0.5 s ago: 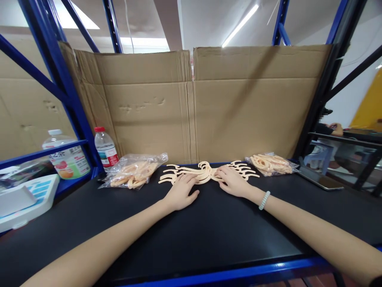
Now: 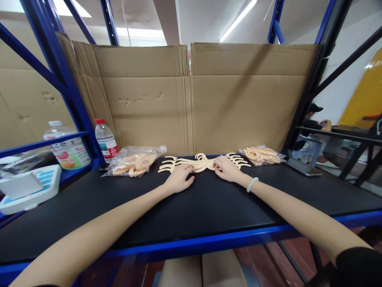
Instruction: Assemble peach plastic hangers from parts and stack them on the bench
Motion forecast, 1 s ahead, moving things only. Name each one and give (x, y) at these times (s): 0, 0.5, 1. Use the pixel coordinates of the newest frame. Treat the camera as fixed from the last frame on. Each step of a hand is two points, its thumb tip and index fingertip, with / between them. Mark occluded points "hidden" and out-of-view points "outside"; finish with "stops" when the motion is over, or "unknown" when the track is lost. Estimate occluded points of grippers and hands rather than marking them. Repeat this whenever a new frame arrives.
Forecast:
right hand: (217, 167)/(215, 169) (229, 167)/(225, 166) (236, 166)/(231, 163)

